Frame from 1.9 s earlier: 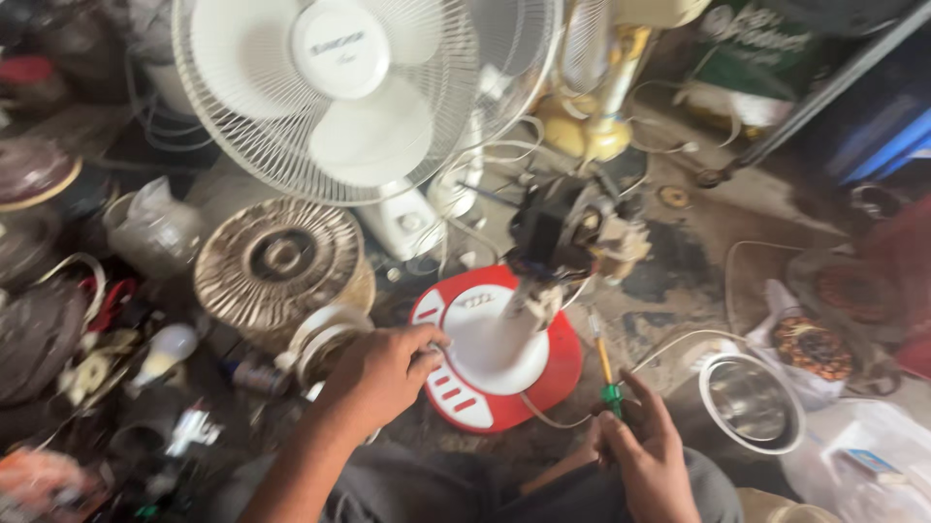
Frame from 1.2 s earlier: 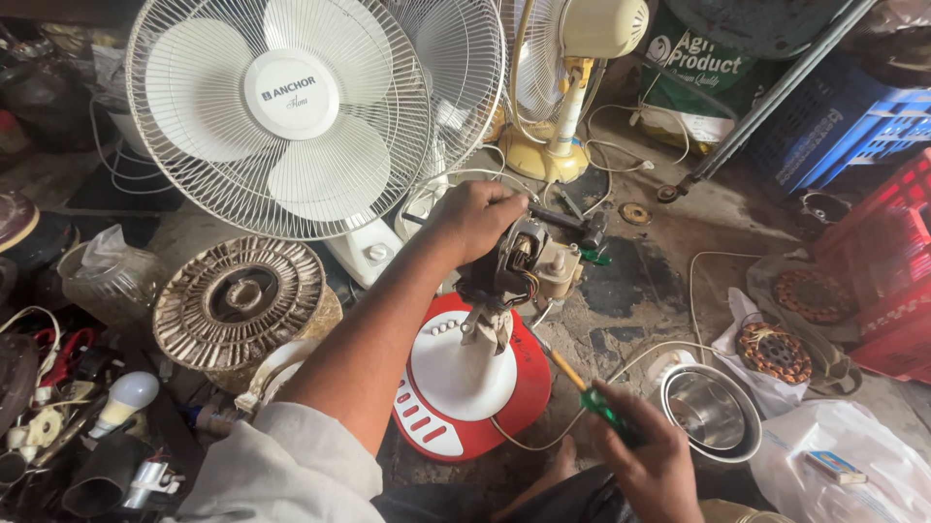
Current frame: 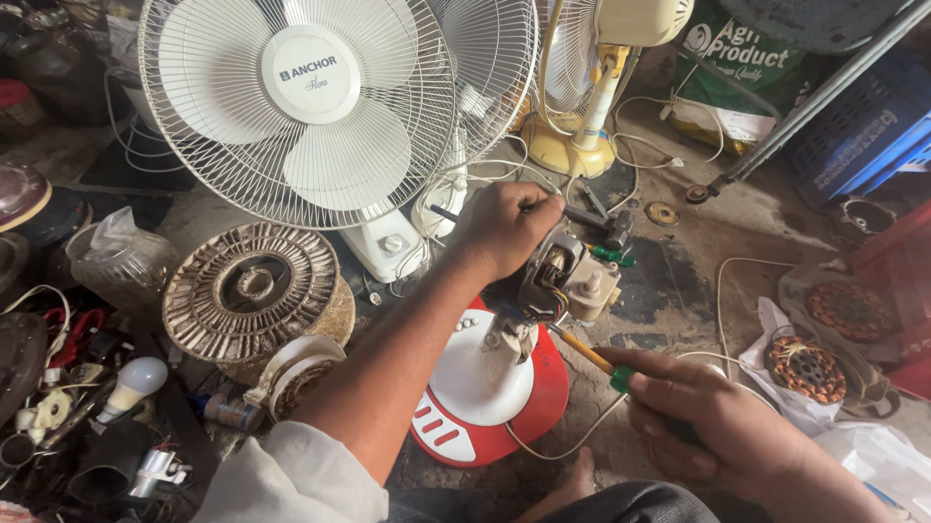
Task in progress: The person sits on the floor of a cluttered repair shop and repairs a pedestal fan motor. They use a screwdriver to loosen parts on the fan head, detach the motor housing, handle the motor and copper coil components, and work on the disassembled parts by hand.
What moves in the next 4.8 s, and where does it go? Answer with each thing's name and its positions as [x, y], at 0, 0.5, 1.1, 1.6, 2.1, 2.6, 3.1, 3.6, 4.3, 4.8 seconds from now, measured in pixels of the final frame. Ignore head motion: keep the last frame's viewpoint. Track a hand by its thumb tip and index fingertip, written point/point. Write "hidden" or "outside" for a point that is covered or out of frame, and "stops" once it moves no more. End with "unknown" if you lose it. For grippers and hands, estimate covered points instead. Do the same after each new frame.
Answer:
green-handled screwdriver with yellow shaft: [618, 375] [620, 367] [632, 363] [632, 363] [634, 349] [640, 351] [639, 355] [637, 357] [632, 366] [629, 373]
left hand: [560, 202]/[549, 211] [546, 199]/[535, 218] [555, 189]/[543, 208] [555, 175]/[541, 199] [531, 302]/[558, 209] [541, 308]/[555, 211] [539, 312]/[555, 213] [531, 317]/[548, 218] [537, 312]/[530, 219] [535, 305]/[530, 219]
right hand: [642, 402]/[604, 366] [637, 399]/[623, 356] [676, 381]/[655, 353] [711, 378]/[691, 362] [701, 376]/[690, 355] [700, 370]/[692, 352] [696, 381]/[693, 353] [692, 388]/[691, 354] [695, 395]/[682, 367] [694, 393]/[682, 362]

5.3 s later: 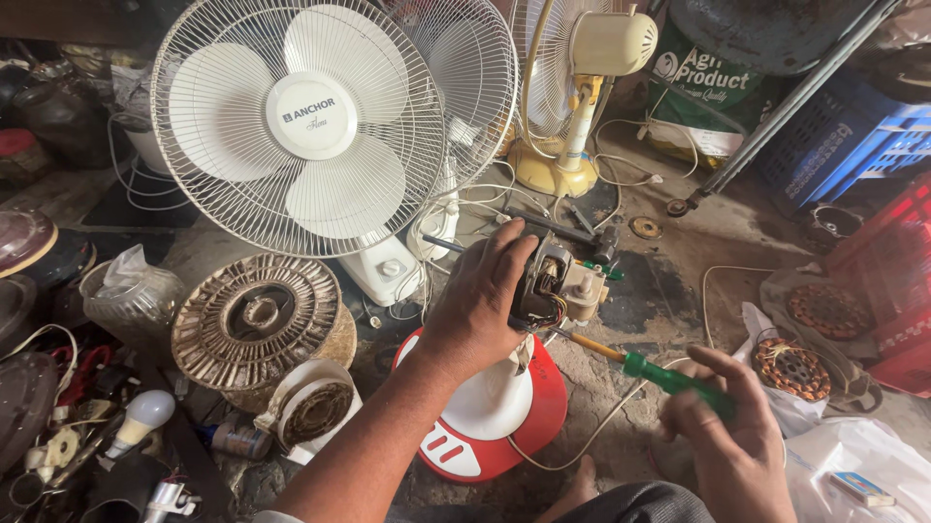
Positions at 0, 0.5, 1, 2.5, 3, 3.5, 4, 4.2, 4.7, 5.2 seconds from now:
green-handled screwdriver with yellow shaft: [634, 363] [633, 364] [634, 368] [637, 363] [629, 379] [630, 375] [558, 370] [561, 364] stops
left hand: [538, 316]/[529, 236] [542, 312]/[527, 235] [542, 313]/[528, 236] [543, 318]/[528, 238] [538, 319]/[528, 240] [528, 333]/[532, 240] [524, 327]/[525, 232] stops
right hand: [687, 389]/[686, 356] [693, 387]/[681, 359] [687, 400]/[686, 361] [695, 381]/[683, 356] [679, 381]/[675, 352] [635, 390]/[643, 366] [539, 339]/[534, 337] [542, 332]/[536, 335] [547, 329]/[542, 338] [545, 328]/[547, 333]

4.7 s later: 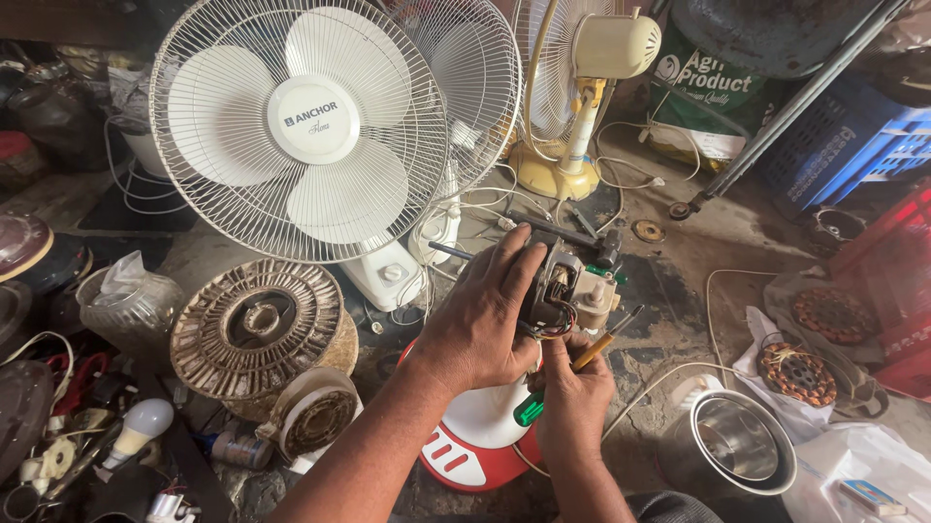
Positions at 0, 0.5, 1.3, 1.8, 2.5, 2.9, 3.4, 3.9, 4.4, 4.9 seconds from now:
green-handled screwdriver with yellow shaft: [569, 369] [567, 367] [569, 369] [561, 368] [581, 450] [524, 497] [534, 491] [562, 462] [678, 415] [537, 504]
red and white fan with exposed motor: [516, 359] [518, 358] [518, 359] [518, 359] [519, 350] [519, 350] [519, 350] [519, 350] [518, 346] [484, 405]
left hand: [533, 332]/[536, 241] [532, 332]/[534, 241] [534, 330]/[536, 242] [534, 333]/[536, 243] [522, 426]/[533, 378] [377, 474]/[379, 479] [355, 460]/[354, 464] [409, 467]/[404, 461] [552, 210]/[528, 227] [410, 325]/[441, 318]
right hand: [554, 334]/[549, 344] [552, 333]/[554, 338] [554, 335]/[556, 338] [543, 332]/[537, 341] [557, 424]/[564, 411] [498, 482]/[495, 469] [511, 477]/[509, 460] [560, 473]/[555, 446] [677, 447]/[691, 408] outside/[544, 479]

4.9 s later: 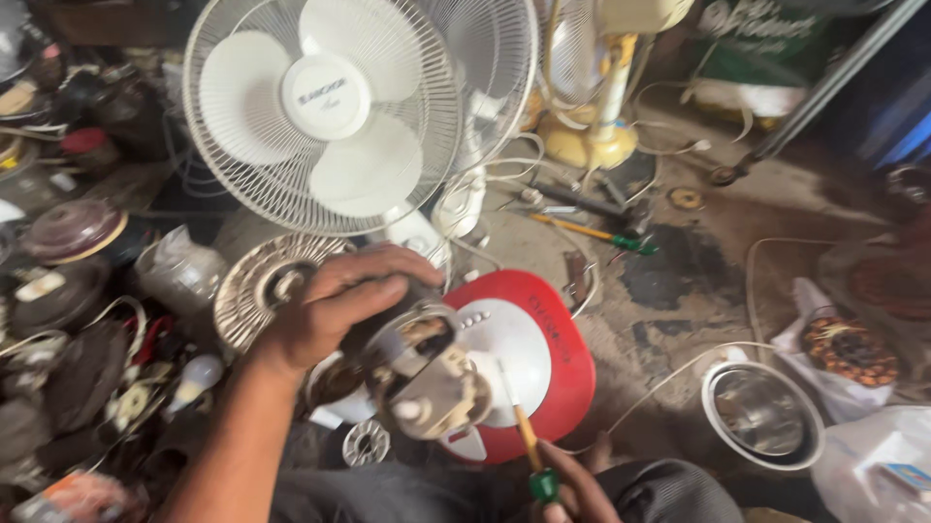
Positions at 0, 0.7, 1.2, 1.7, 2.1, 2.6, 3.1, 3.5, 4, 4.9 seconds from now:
green-handled screwdriver with yellow shaft: [540, 475] [437, 472] [442, 473] [455, 463] [492, 454] [526, 364] [538, 347] [544, 324] [553, 320] [560, 320]
red and white fan with exposed motor: [468, 370] [397, 372] [401, 370] [394, 372] [409, 361] [445, 330] [454, 325] [460, 325] [467, 322] [468, 320]
left hand: [391, 290]/[426, 285] [272, 329]/[317, 318] [271, 332]/[316, 321] [296, 334]/[326, 329] [384, 320]/[391, 318] [459, 220]/[453, 234] [469, 211]/[461, 226] [477, 208]/[466, 225] [479, 205]/[472, 221] [479, 200]/[470, 219]
right hand: [551, 499]/[548, 452] [442, 492]/[435, 439] [454, 494]/[447, 441] [499, 467]/[438, 432] [521, 448]/[480, 420] [550, 359]/[512, 346] [552, 336]/[520, 323] [552, 330]/[545, 291] [561, 334]/[558, 299] [577, 346]/[580, 318]

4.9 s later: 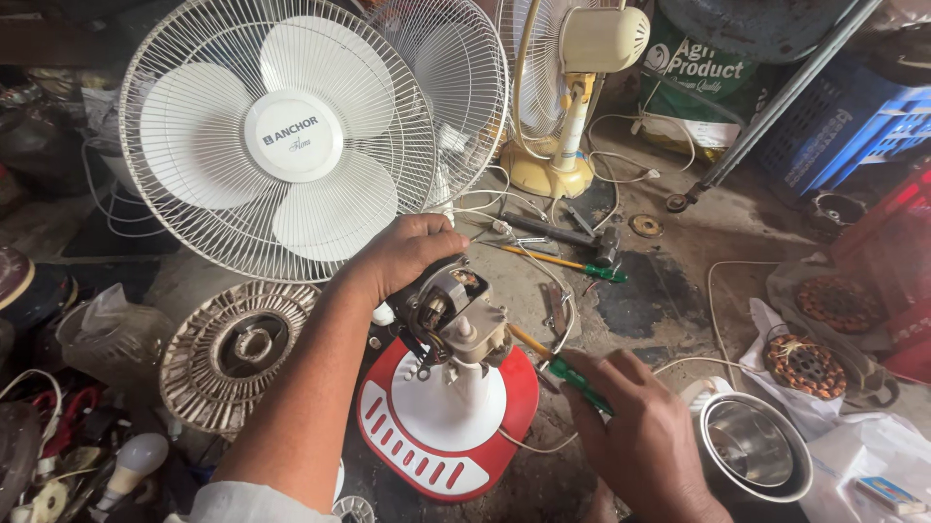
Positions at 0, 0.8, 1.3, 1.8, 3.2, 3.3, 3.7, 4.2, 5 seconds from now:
green-handled screwdriver with yellow shaft: [557, 365] [561, 357] [562, 354] [564, 355] [557, 366] [562, 362] [591, 448] [597, 468] [655, 486]
red and white fan with exposed motor: [455, 366] [456, 364] [458, 365] [455, 365] [459, 364] [460, 366] [474, 417] [500, 460] [512, 466]
left hand: [464, 243]/[454, 261] [459, 240]/[448, 258] [457, 241]/[449, 257] [460, 241]/[450, 258] [465, 243]/[458, 259] [468, 245]/[461, 260] [521, 308]/[502, 317] [563, 397]/[543, 397] [590, 411]/[577, 399]
right hand: [579, 391]/[577, 360] [594, 397]/[611, 372] [600, 388]/[619, 358] [602, 394]/[617, 358] [563, 384]/[557, 345] [555, 372]/[553, 326] [561, 427]/[559, 440] [564, 431]/[544, 430] [620, 411]/[603, 451]

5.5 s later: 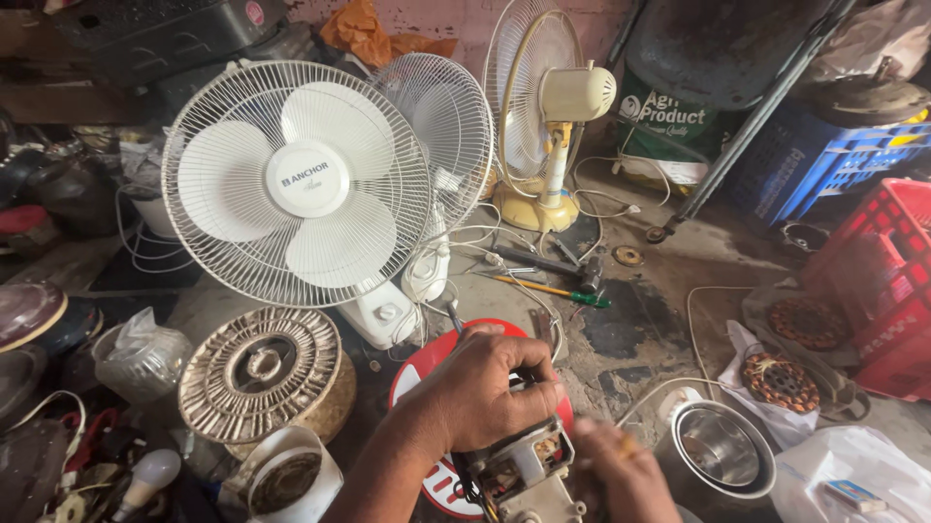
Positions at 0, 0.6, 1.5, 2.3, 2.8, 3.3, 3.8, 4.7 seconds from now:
green-handled screwdriver with yellow shaft: [614, 472] [597, 476] [595, 511] outside outside stops
red and white fan with exposed motor: [498, 447] [501, 450] [508, 408] [498, 388] [501, 380] [506, 368] [506, 373] [488, 374]
left hand: [558, 395]/[546, 392] [559, 390]/[547, 391] [565, 311]/[563, 304] [530, 272]/[532, 277] [510, 256]/[516, 260] [510, 252]/[516, 257] [512, 250]/[517, 259] [482, 251]/[494, 250]
right hand: [588, 429]/[571, 437] [580, 446]/[555, 440] [573, 481]/[561, 477] outside [554, 384]/[590, 331] [537, 345]/[550, 278] [543, 342]/[552, 275] unknown

